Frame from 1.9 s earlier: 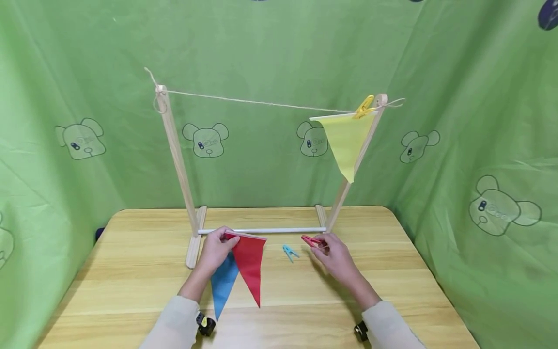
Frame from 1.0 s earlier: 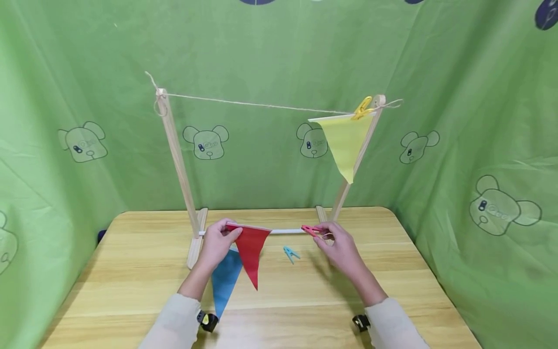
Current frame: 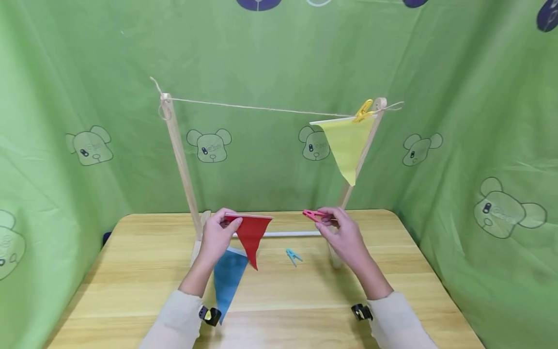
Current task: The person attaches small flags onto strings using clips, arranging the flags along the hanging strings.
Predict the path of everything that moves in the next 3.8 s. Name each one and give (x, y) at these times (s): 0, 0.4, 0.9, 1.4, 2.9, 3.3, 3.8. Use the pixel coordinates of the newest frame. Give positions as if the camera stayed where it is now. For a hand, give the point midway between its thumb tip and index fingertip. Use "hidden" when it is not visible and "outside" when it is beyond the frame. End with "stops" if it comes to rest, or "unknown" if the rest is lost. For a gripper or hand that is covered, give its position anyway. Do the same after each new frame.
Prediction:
red triangular flag: (250, 235) (251, 225) (251, 217) (249, 204) (262, 180) (267, 177) (273, 171)
red clothespin: (314, 215) (313, 208) (315, 200) (316, 191) (314, 155) (315, 147) (317, 133)
left hand: (255, 217) (253, 210) (252, 201) (248, 189) (259, 162) (263, 158) (270, 150)
right hand: (330, 217) (331, 210) (332, 202) (334, 195) (334, 158) (333, 147) (336, 133)

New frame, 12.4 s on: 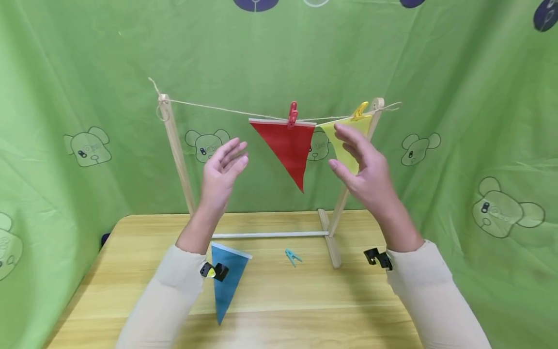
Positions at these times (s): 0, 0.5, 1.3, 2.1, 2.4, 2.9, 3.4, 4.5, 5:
left hand: (258, 149) (250, 169) (240, 202) (237, 224) (238, 232) (236, 240) (236, 244) stops
right hand: (345, 146) (349, 173) (335, 210) (320, 234) (314, 240) (309, 250) (306, 256) stops

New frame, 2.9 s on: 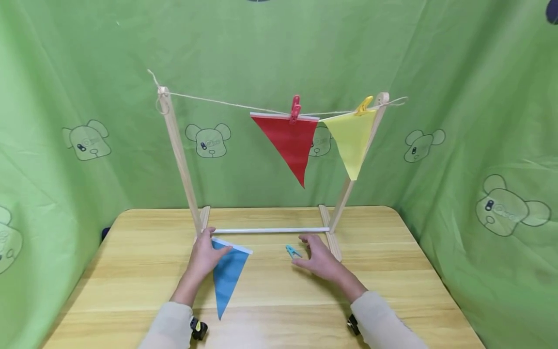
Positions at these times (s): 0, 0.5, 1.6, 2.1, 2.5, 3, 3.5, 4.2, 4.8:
left hand: (236, 236) (237, 240) (236, 242) (234, 243) (234, 244) (234, 247) (233, 247) (237, 241) (238, 240)

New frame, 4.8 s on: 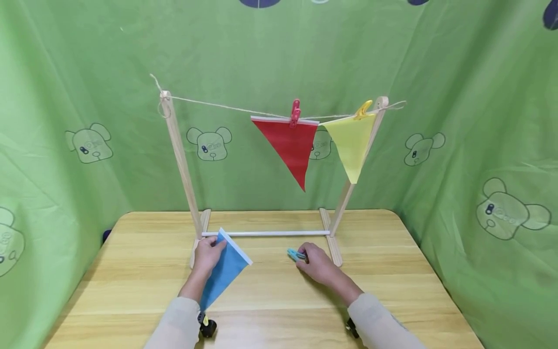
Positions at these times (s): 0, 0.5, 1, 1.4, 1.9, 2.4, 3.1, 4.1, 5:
blue triangular flag: (225, 267) (224, 266) (227, 256) (231, 250) (231, 238) (232, 226) (231, 208) (224, 191) (219, 178)
light blue clothespin: (296, 255) (296, 248) (298, 237) (299, 232) (297, 220) (292, 206) (292, 183) (285, 159) (281, 144)
left hand: (239, 243) (239, 241) (239, 232) (241, 227) (240, 217) (240, 207) (234, 187) (226, 167) (221, 153)
right hand: (311, 257) (311, 249) (313, 239) (315, 233) (313, 221) (310, 206) (310, 185) (305, 161) (301, 145)

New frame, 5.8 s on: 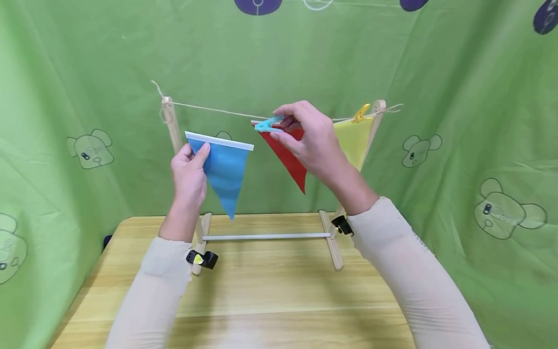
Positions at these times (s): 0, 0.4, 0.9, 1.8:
blue triangular flag: (225, 167) (227, 160) (227, 155) (226, 149)
light blue clothespin: (268, 125) (260, 113) (253, 102) (243, 103)
left hand: (223, 142) (224, 134) (223, 128) (222, 120)
right hand: (288, 126) (279, 114) (270, 103) (260, 103)

